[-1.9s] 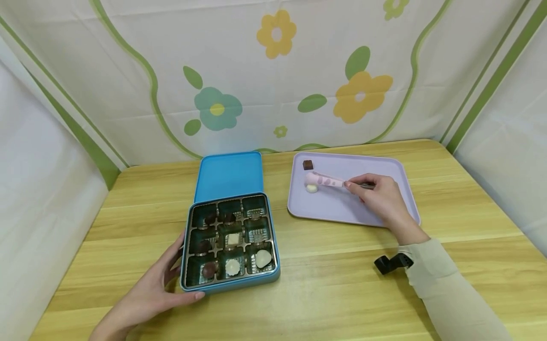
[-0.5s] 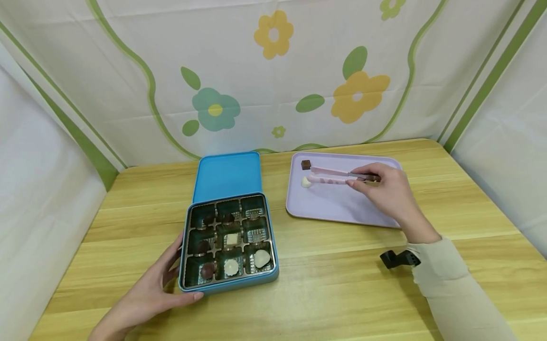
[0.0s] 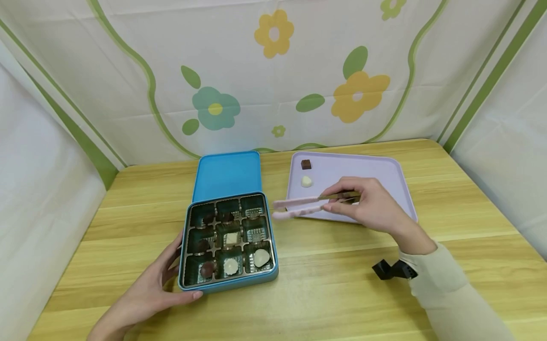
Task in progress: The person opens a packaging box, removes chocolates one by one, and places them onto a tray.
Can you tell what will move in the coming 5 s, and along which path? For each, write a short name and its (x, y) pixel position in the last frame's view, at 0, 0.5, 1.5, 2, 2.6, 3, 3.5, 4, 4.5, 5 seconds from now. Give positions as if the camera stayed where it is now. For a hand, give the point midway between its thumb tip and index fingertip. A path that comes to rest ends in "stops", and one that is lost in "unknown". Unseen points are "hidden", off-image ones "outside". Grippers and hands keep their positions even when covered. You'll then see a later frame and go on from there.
pink tongs: (313, 205) (294, 234) (285, 236) (286, 235) (313, 218) (335, 198) (336, 197) (339, 196) (338, 197) (324, 197)
white teardrop-shaped chocolate: (262, 257) (262, 257) (260, 254) (260, 253) (282, 228) (309, 205) stops
right hand: (324, 204) (303, 234) (295, 233) (298, 230) (327, 215) (348, 197) (348, 197) (352, 194) (350, 196) (334, 199)

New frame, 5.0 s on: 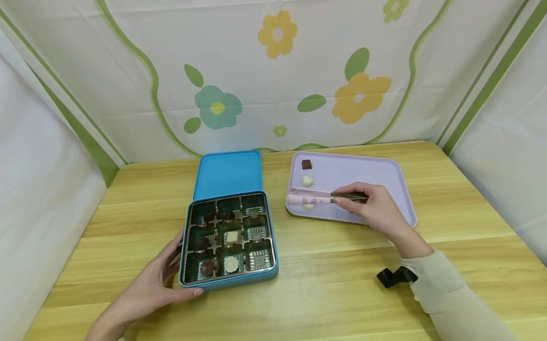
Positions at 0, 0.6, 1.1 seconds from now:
pink tongs: (325, 197) (273, 197) (252, 202)
right hand: (335, 198) (282, 198) (259, 201)

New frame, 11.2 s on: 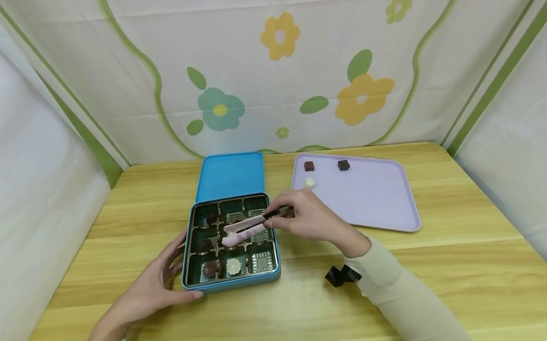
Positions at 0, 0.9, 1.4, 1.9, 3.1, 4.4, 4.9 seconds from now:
pink tongs: (255, 225) (264, 229) (261, 232) (264, 233) (360, 190) (370, 192) (365, 188)
white square chocolate: (232, 236) (233, 234) (230, 234) (231, 235) (331, 181) (343, 182) (343, 182)
right hand: (264, 223) (277, 228) (276, 230) (279, 232) (374, 196) (385, 194) (378, 193)

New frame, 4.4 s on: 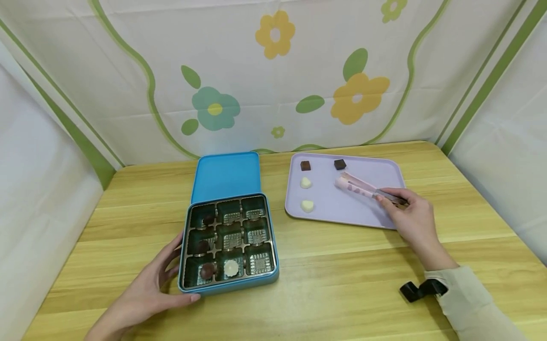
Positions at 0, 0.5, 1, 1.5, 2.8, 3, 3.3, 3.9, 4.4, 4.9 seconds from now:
pink tongs: (368, 191) (363, 188) (301, 220) (265, 243) (247, 251) (248, 246) (258, 239) (283, 225) (305, 208) (334, 204)
white round chocolate: (231, 268) (231, 268) (231, 268) (231, 268) (229, 265) (227, 260) (230, 252) (249, 233) (267, 212) (298, 204)
right hand: (382, 194) (375, 193) (316, 222) (277, 243) (253, 247) (256, 243) (268, 236) (300, 220) (322, 207) (350, 203)

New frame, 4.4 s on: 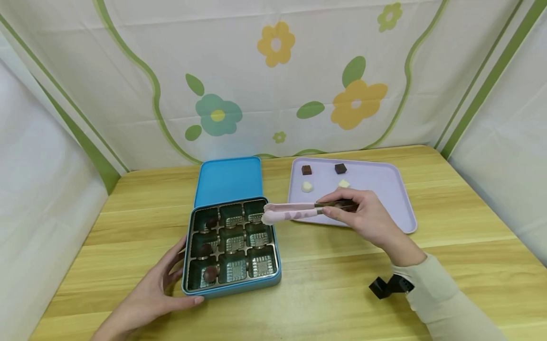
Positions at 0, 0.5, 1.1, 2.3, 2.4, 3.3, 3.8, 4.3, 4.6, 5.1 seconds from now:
pink tongs: (306, 210) (335, 206) (380, 204) (381, 208) (382, 207) (384, 206) (383, 203) (351, 198) (309, 203) (252, 207)
white round chocolate: (269, 215) (300, 207) (346, 203) stops
right hand: (323, 209) (350, 206) (396, 207) (393, 211) (394, 210) (400, 207) (398, 205) (365, 202) (322, 206) (261, 207)

